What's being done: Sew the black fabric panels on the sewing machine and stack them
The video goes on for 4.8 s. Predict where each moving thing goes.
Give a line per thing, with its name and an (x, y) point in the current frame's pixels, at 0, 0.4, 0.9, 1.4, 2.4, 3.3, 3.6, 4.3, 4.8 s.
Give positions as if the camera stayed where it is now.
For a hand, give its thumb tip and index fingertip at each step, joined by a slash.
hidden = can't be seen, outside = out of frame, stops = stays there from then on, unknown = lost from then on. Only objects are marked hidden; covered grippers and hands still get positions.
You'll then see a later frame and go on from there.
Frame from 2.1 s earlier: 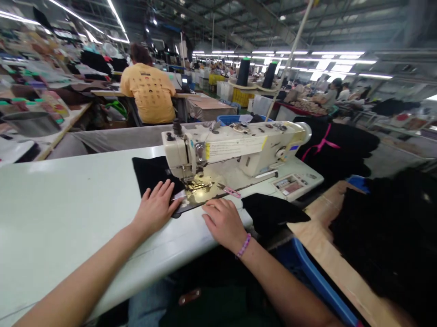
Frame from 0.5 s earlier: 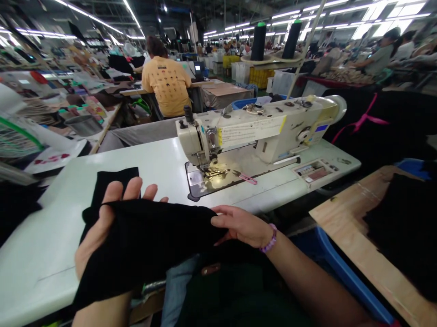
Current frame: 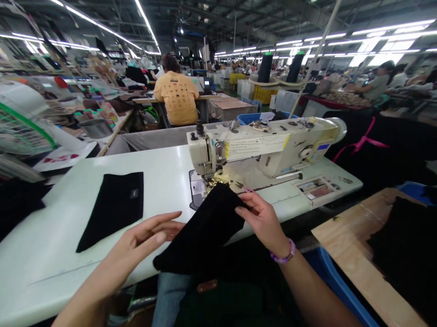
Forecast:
black fabric panel with label: (205, 232) (213, 248) (224, 254) (218, 256) (223, 263) (209, 226) (216, 243) (199, 237) (199, 228)
left hand: (172, 231)/(181, 217) (211, 214)/(210, 204) (204, 228)/(212, 230) (208, 229)/(218, 235) (211, 229)/(219, 221) (162, 212)/(157, 198) (208, 210)/(220, 211) (203, 193)/(203, 197) (203, 185)/(202, 189)
right hand: (235, 210)/(234, 202) (223, 226)/(221, 211) (220, 225)/(223, 228) (218, 245)/(223, 234) (220, 227)/(216, 228) (229, 203)/(224, 186) (216, 211)/(218, 208) (210, 237)/(212, 215) (207, 223)/(209, 207)

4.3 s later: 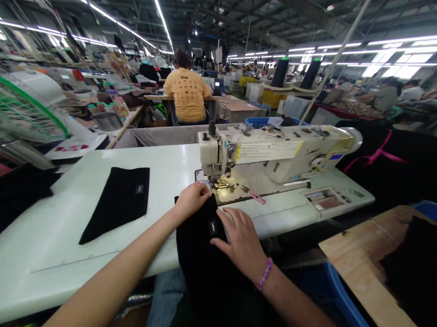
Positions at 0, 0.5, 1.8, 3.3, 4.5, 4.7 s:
black fabric panel with label: (201, 238) (201, 228) (202, 224) (190, 224) (199, 224) (200, 224)
left hand: (209, 193)/(208, 197) (209, 185)/(208, 189) (205, 186)/(206, 184) (177, 281)/(181, 285) (175, 270)/(169, 292) (185, 269)/(180, 271)
right hand: (214, 239)/(216, 217) (211, 225)/(213, 208) (215, 217)/(215, 207) (196, 267)/(175, 270) (224, 240)/(228, 254) (226, 240)/(228, 255)

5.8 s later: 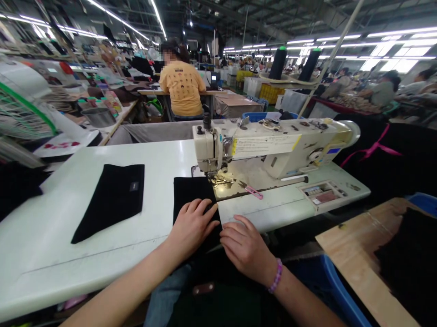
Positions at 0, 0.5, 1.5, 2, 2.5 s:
black fabric panel with label: (193, 200) (191, 188) (187, 167) (183, 166) (177, 185)
left hand: (214, 220)/(218, 206) (212, 204)/(214, 192) (207, 186)/(210, 188) (203, 184)/(207, 178) (172, 178)/(169, 180)
right hand: (225, 242)/(219, 246) (220, 220)/(214, 221) (212, 190)/(210, 188) (213, 212)/(211, 202) (213, 213)/(211, 204)

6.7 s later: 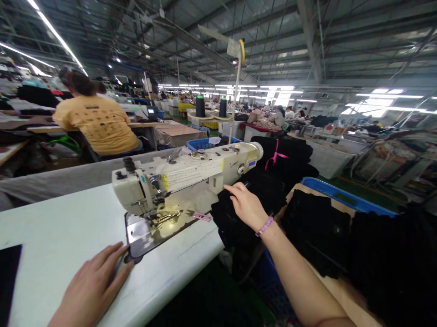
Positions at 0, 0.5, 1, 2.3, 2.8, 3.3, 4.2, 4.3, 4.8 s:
black fabric panel with label: hidden (245, 216) (160, 275) outside outside outside (115, 326) (117, 321) (139, 308)
left hand: (126, 263)/(128, 251) (130, 262)/(132, 245) (105, 255)/(130, 224) (134, 278)/(139, 280) (138, 277)/(145, 282) (133, 283)/(144, 278) (41, 312)/(42, 316) (42, 308)/(31, 312) (136, 257)/(140, 264)
right hand: (232, 197)/(223, 189) (237, 180)/(231, 182) (186, 224)/(189, 223) (151, 277)/(151, 278) (149, 275)/(154, 273) (152, 272)/(149, 276) (160, 254)/(156, 252) (159, 253)/(154, 246) (153, 266)/(156, 251)

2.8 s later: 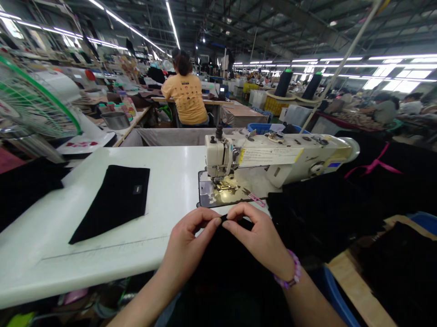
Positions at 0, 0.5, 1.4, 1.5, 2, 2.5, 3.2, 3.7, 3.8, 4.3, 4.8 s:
black fabric panel with label: (224, 259) (224, 259) (205, 242) (206, 240) (213, 240) (200, 230) (202, 228) (201, 228) (202, 227) (204, 222) (203, 219)
left hand: (218, 219)/(220, 225) (216, 221)/(222, 222) (172, 209)/(168, 211) (173, 207)/(165, 206) (215, 203)/(215, 210) (209, 188)/(209, 191) (210, 185)/(208, 189) (209, 185)/(209, 189) (210, 184)/(208, 189) (196, 205)/(199, 201) (179, 267)/(185, 256)
right hand: (225, 222)/(228, 222) (227, 221)/(224, 222) (236, 210)/(232, 208) (235, 209)/(232, 202) (223, 216)/(225, 206) (219, 213)/(213, 207) (218, 208)/(214, 203) (219, 208)/(214, 203) (219, 207)/(213, 203) (223, 217)/(220, 210) (191, 263)/(190, 267)

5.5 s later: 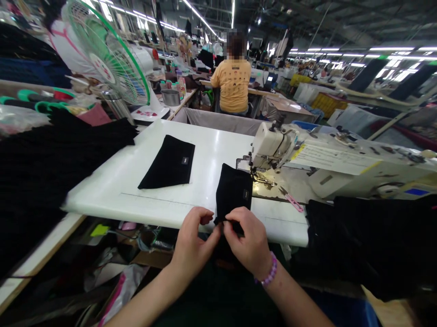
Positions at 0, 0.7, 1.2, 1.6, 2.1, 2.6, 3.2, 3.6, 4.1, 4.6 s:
black fabric panel with label: (234, 191) (232, 195) (235, 201) (238, 207) (240, 202) (239, 199) (238, 187) (236, 180) (239, 169) (238, 161)
left hand: (214, 222)/(213, 219) (208, 228)/(211, 232) (211, 229)/(208, 235) (219, 237)/(211, 243) (215, 229)/(205, 239) (247, 237)/(254, 229) (252, 211)/(258, 200) (251, 200)/(256, 190) (250, 194)/(253, 192) (250, 188)/(250, 186)
right hand: (230, 221)/(224, 223) (226, 229)/(214, 221) (260, 227)/(256, 207) (257, 232)/(254, 239) (260, 226)/(257, 239) (265, 226)/(256, 234) (260, 235)/(253, 234) (259, 220)/(254, 221) (257, 199)/(252, 199) (254, 187)/(252, 187)

